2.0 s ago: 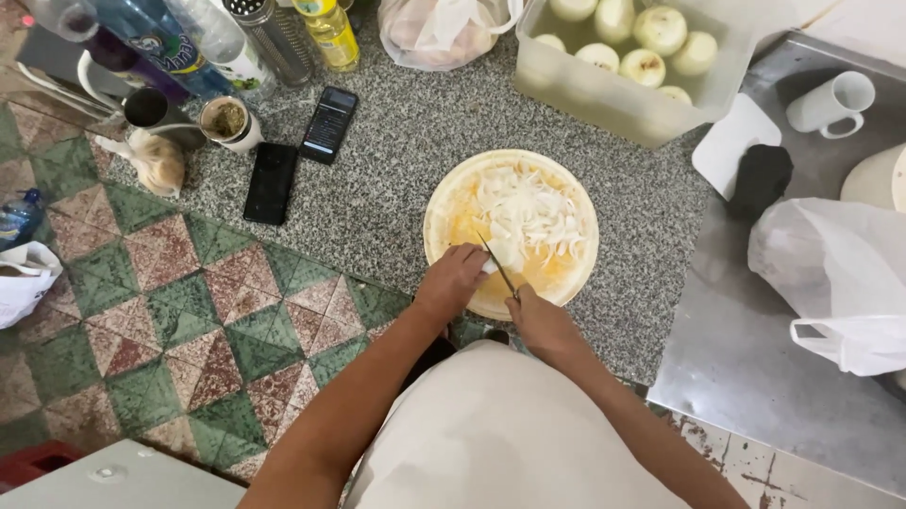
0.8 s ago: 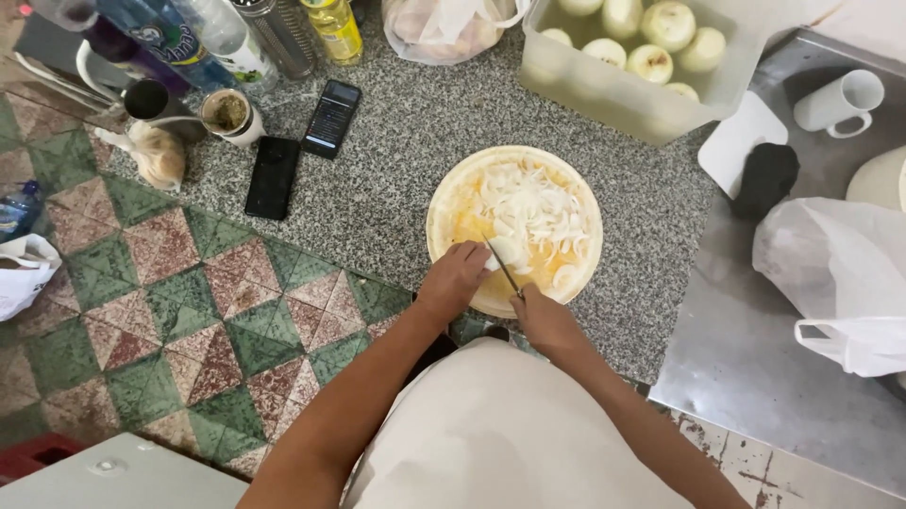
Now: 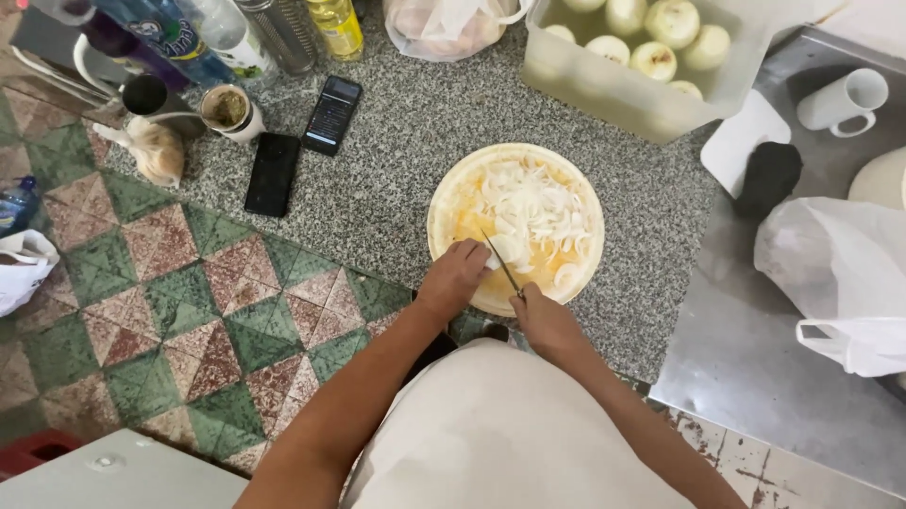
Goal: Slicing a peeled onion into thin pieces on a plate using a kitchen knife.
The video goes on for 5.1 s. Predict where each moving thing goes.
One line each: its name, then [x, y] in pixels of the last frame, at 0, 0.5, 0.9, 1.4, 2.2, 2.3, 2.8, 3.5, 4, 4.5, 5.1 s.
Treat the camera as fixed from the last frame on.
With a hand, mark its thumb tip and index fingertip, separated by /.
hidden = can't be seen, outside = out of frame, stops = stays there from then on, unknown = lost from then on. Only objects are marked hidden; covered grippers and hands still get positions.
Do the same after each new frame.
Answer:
kitchen knife with wooden handle: [508, 274] [505, 280] [506, 276] [504, 282] [504, 279] [505, 278] [560, 290] [605, 284] stops
left hand: [486, 272]/[484, 258] [488, 271]/[483, 259] [489, 273]/[481, 261] [489, 272]/[482, 261] [491, 272]/[480, 261] [492, 271]/[479, 259] [493, 249]/[506, 231] [486, 269]/[499, 265] [510, 245]/[514, 231] [507, 279]/[522, 255] [506, 249]/[511, 239]
right hand: [511, 298]/[524, 308] [506, 297]/[518, 307] [507, 300]/[522, 310] [503, 298]/[516, 305] [506, 298]/[519, 305] [507, 298]/[521, 304] [559, 306]/[567, 310] [588, 392]/[583, 387] [584, 414]/[584, 397] [568, 414]/[565, 386] [620, 321]/[622, 291]

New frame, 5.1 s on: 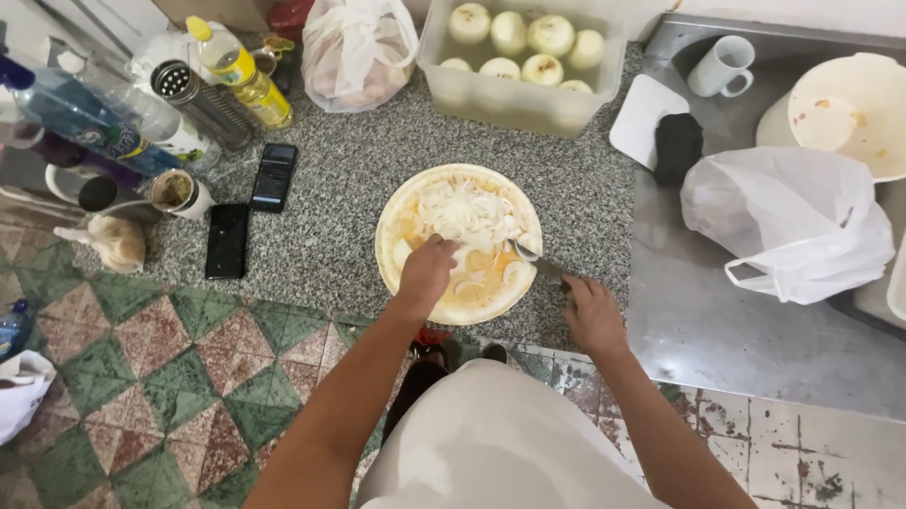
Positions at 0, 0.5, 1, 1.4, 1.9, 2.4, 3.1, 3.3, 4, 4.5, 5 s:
kitchen knife with wooden handle: [552, 270] [510, 287] [505, 292] [511, 267] [501, 305] [492, 305] [482, 301] [482, 299] [550, 291] [544, 286] [514, 288]
left hand: [454, 261]/[456, 250] [450, 269]/[454, 248] [443, 284]/[452, 259] [440, 241]/[451, 217] [446, 253]/[448, 228] [447, 266]/[450, 243] [457, 270]/[459, 251] [455, 253]/[458, 238] [490, 269]/[483, 251] [464, 263]/[465, 261] [448, 263]/[447, 263]
right hand: [571, 304]/[565, 275] [536, 308]/[528, 284] [534, 314]/[525, 295] [537, 299]/[533, 272] [531, 331]/[523, 305] [520, 325]/[510, 301] [507, 322]/[495, 304] [515, 320]/[498, 300] [567, 322]/[561, 300] [559, 310]/[558, 291] [540, 301]/[531, 285]

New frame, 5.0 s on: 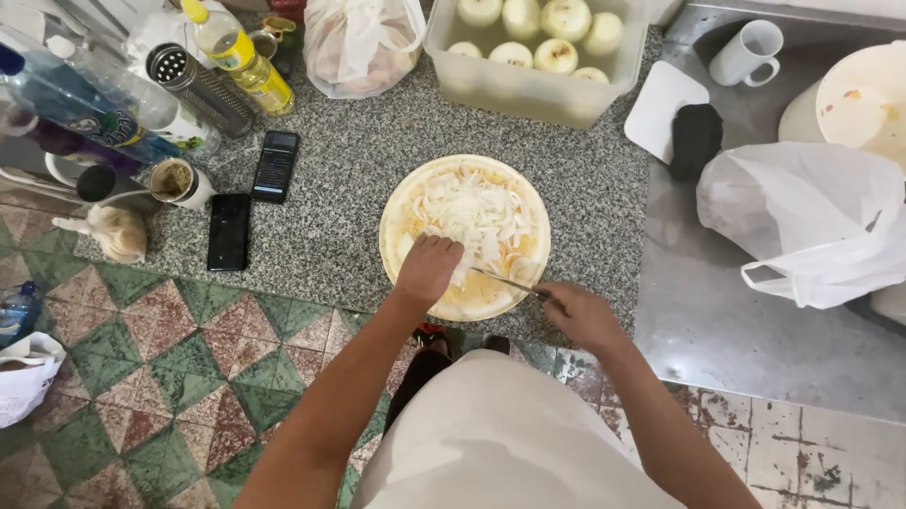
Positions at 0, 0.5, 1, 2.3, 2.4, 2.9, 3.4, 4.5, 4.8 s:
kitchen knife with wooden handle: [520, 286] [506, 295] [485, 289] [491, 293] [490, 292] [487, 294] [487, 296] [517, 280] [462, 285]
left hand: [453, 258]/[452, 258] [453, 248]/[454, 244] [444, 221]/[444, 213] [463, 281]/[457, 277] [463, 281]/[457, 277] [463, 280]/[457, 278] [463, 281]/[458, 276] [395, 244]/[400, 224] [419, 260]/[417, 231]
right hand: [546, 301]/[537, 284] [531, 309]/[519, 293] [498, 304]/[492, 290] [523, 311]/[508, 293] [523, 312]/[508, 293] [518, 312]/[505, 298] [510, 312]/[497, 297] [533, 306]/[524, 285] [482, 304]/[475, 286]

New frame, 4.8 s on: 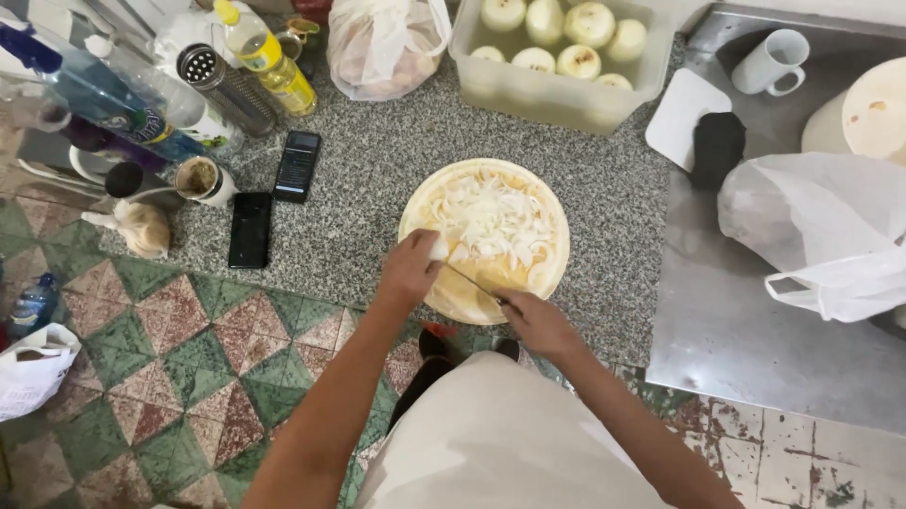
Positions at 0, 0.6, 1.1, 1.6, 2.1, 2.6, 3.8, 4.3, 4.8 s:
kitchen knife with wooden handle: [481, 288] [471, 274] [465, 286] [469, 288] [459, 288] [455, 288] [449, 288] stops
peeled onion piece: [436, 249] [444, 265] stops
left hand: [438, 262]/[436, 233] [442, 277]/[435, 243] [440, 274]/[427, 258] stops
right hand: [502, 308]/[494, 290] [479, 301]/[479, 280] [462, 317]/[476, 310] [464, 348]/[479, 327] [456, 316]/[471, 318] [452, 315]/[465, 319] [447, 317]/[460, 320] [444, 315]/[459, 319] [440, 319]/[455, 322]

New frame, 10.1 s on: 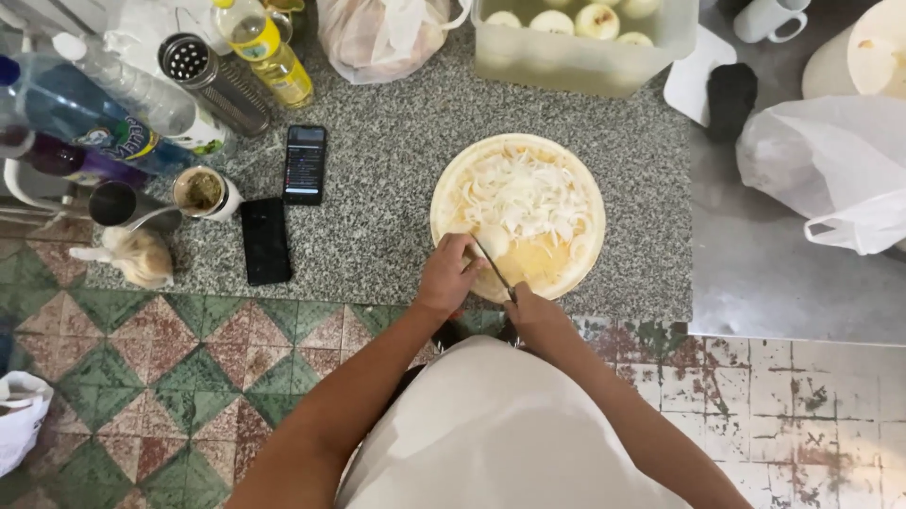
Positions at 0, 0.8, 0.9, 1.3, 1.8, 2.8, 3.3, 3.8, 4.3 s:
kitchen knife with wooden handle: [500, 277] [499, 283] [500, 285] [499, 278] [498, 283] [501, 280] [495, 278] [499, 285] [527, 291]
right hand: [502, 310]/[518, 308] [501, 313]/[514, 309] [500, 314]/[516, 312] [504, 312]/[520, 314] [497, 307]/[511, 306] [506, 315]/[522, 316] [497, 306]/[511, 304] [503, 319]/[517, 314] [538, 321]/[551, 326]

